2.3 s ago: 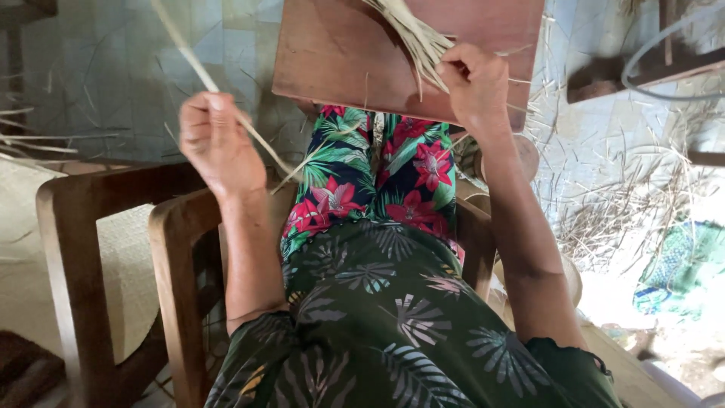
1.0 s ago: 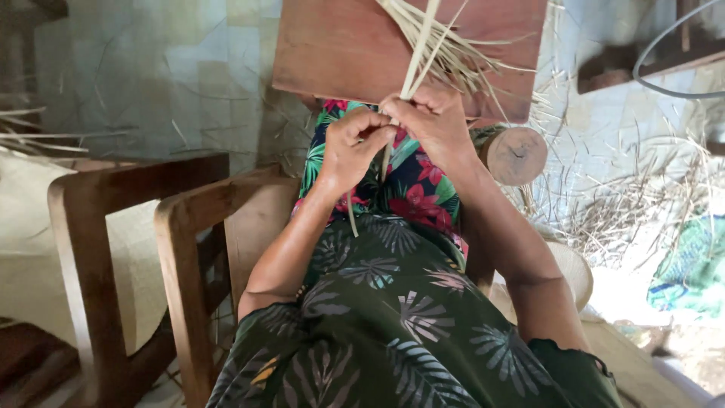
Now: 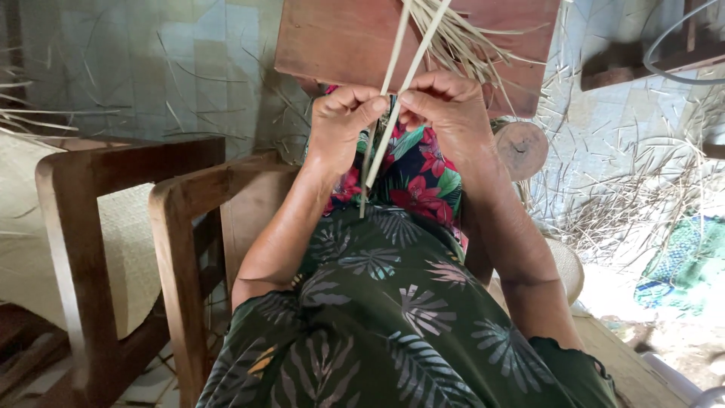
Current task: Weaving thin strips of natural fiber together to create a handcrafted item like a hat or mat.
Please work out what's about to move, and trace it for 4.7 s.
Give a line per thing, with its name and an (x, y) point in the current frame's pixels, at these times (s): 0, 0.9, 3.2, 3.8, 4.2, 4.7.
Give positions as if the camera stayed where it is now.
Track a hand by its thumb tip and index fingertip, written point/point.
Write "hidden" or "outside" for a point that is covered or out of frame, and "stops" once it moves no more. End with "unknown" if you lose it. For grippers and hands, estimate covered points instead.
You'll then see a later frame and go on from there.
crossed fiber strips being woven: (392, 102) (388, 86) hidden (382, 19) (382, 30) (395, 78)
left hand: (383, 102)/(382, 103) (389, 68)/(386, 62) unknown
right hand: (400, 97)/(400, 91) (396, 77)/(396, 83) (448, 83)/(457, 79) (554, 149)/(561, 153) (482, 108)/(472, 102) (416, 86)/(411, 82)

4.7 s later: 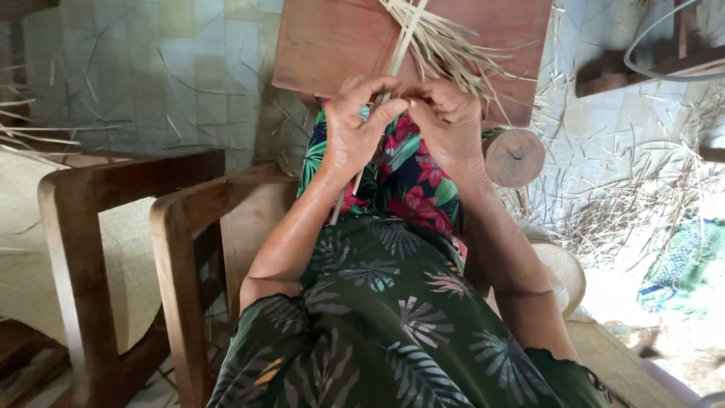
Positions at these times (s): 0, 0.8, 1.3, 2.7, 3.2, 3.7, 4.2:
crossed fiber strips being woven: (386, 91) (375, 101) (324, 89) (391, 113) (410, 99) (392, 104) (358, 77)
left hand: (401, 100)/(396, 86) (380, 106)/(383, 107) (326, 86)/(328, 88) (387, 119)/(390, 114) (385, 108)/(387, 110) (390, 111)/(390, 105) (357, 79)/(358, 90)
right hand: (407, 98)/(402, 94) (467, 75)/(450, 78) (536, 91)/(528, 68) (418, 88)/(412, 93) (416, 95)/(410, 87) (394, 108)/(416, 87) (431, 90)/(418, 93)

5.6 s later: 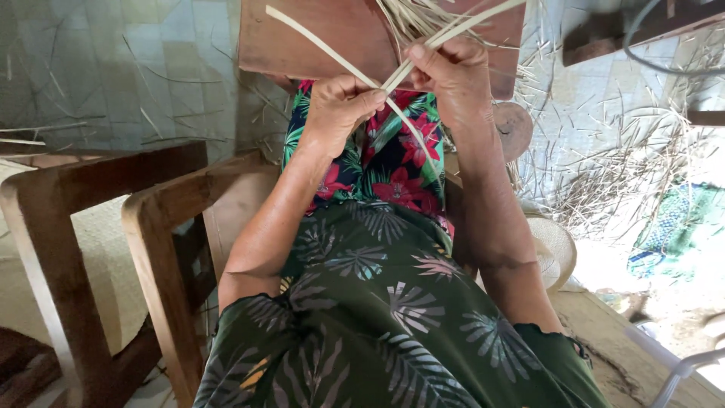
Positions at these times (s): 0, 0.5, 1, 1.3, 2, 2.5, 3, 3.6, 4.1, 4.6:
crossed fiber strips being woven: (384, 93) (356, 56) (348, 64) (346, 32) (356, 35) (368, 71) (367, 61) outside outside (310, 59)
left hand: (384, 93)/(384, 97) (354, 60)/(360, 60) (351, 33)/(331, 45) (347, 31)/(339, 49) (361, 42)/(361, 42) (368, 78)/(368, 87) (367, 67)/(369, 75) (337, 0)/(342, 12) outside/(290, 3) (315, 61)/(310, 60)
right hand: (413, 49)/(410, 46) (383, 66)/(370, 79) (352, 92)/(354, 94) (353, 100)/(352, 103) (358, 114)/(349, 97) (380, 65)/(379, 53) (372, 64)/(368, 60) (374, 65)/(370, 52) (364, 109)/(356, 114) (379, 118)/(372, 104)

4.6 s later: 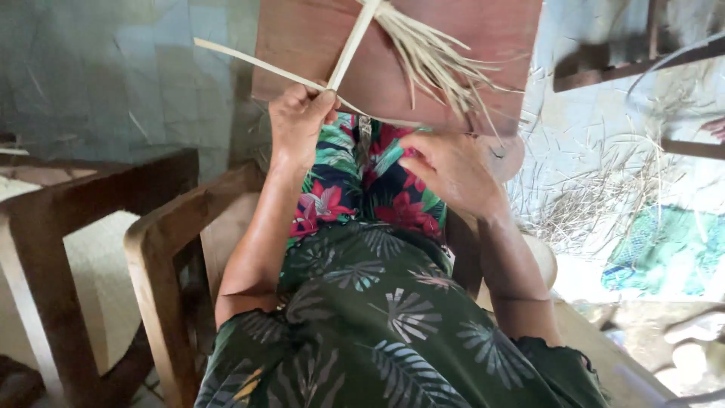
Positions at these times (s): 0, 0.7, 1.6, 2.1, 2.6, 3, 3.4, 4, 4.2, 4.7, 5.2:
tied bundle of pale fiber strips: (417, 43) (394, 27) (416, 64) stops
crossed fiber strips being woven: (330, 93) (323, 125) (359, 111) (352, 106) (433, 50) (408, 70) (404, 76) stops
left hand: (335, 95)/(330, 94) (326, 126)/(325, 139) (358, 112)/(352, 114) (351, 105)/(347, 104) (435, 55)/(439, 34) (410, 74)/(418, 64) (408, 81)/(414, 61) (407, 82)/(412, 68) stops
right hand: (402, 162)/(395, 148) (410, 39)/(412, 45) (370, 126)/(367, 121) (394, 113)/(390, 113) (420, 130)/(431, 137) (511, 102)/(498, 97) (554, 101)/(570, 94) (585, 115)/(590, 103) (537, 70)/(532, 106) (547, 129)/(542, 126) (545, 132)/(546, 132)

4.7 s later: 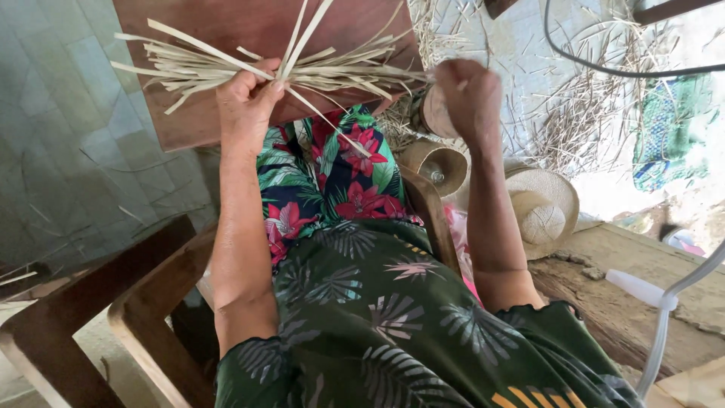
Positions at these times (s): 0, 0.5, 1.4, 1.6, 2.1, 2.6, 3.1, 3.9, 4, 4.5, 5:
crossed fiber strips being woven: (279, 82) (283, 83) (283, 79) (288, 69) (259, 67) (265, 124) (278, 124) (229, 137) (237, 134) (269, 136) (233, 121)
left hand: (285, 84)/(282, 66) (289, 84)/(286, 69) (288, 81)/(285, 69) (289, 74)/(289, 61) (264, 73)/(266, 72) (267, 126)/(263, 130) (277, 126)/(275, 128) (233, 141)/(227, 133) (236, 138)/(237, 133) (271, 137)/(268, 148) (239, 127)/(231, 126)
right hand: (440, 67)/(438, 66) (430, 72)/(431, 71) (398, 117)/(390, 114) (448, 73)/(490, 91) (331, 140)/(331, 147) (273, 124)/(271, 118) (295, 120)/(292, 118) (454, 30)/(439, 37) (458, 32)/(447, 20) (283, 147)/(280, 136) (294, 112)/(304, 113)

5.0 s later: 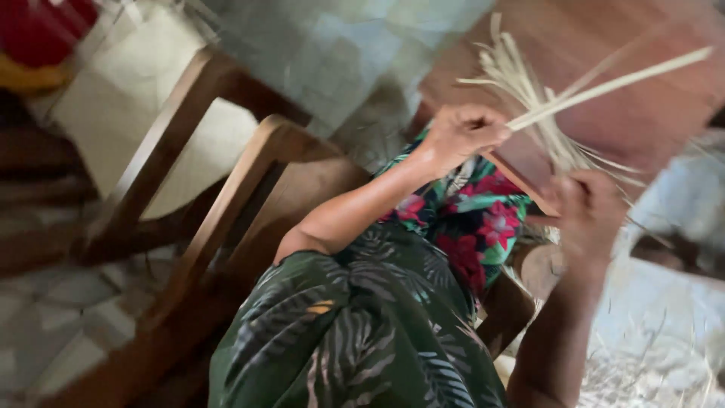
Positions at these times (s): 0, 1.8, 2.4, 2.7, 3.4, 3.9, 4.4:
crossed fiber strips being woven: (510, 127) (510, 122) (514, 152) (501, 153) (523, 162) (500, 141) (515, 158)
left hand: (508, 133)/(504, 127) (510, 117)/(491, 128) (512, 155)/(511, 157) (499, 157)/(497, 157) (518, 163)/(513, 169) (500, 145)/(498, 149) (511, 159)/(508, 162)
right hand: (548, 165)/(546, 171) (581, 156)/(591, 155) (612, 160)/(585, 164) (597, 167)/(585, 178) (525, 160)/(525, 169) (551, 182)/(552, 185) (518, 161)/(520, 167)

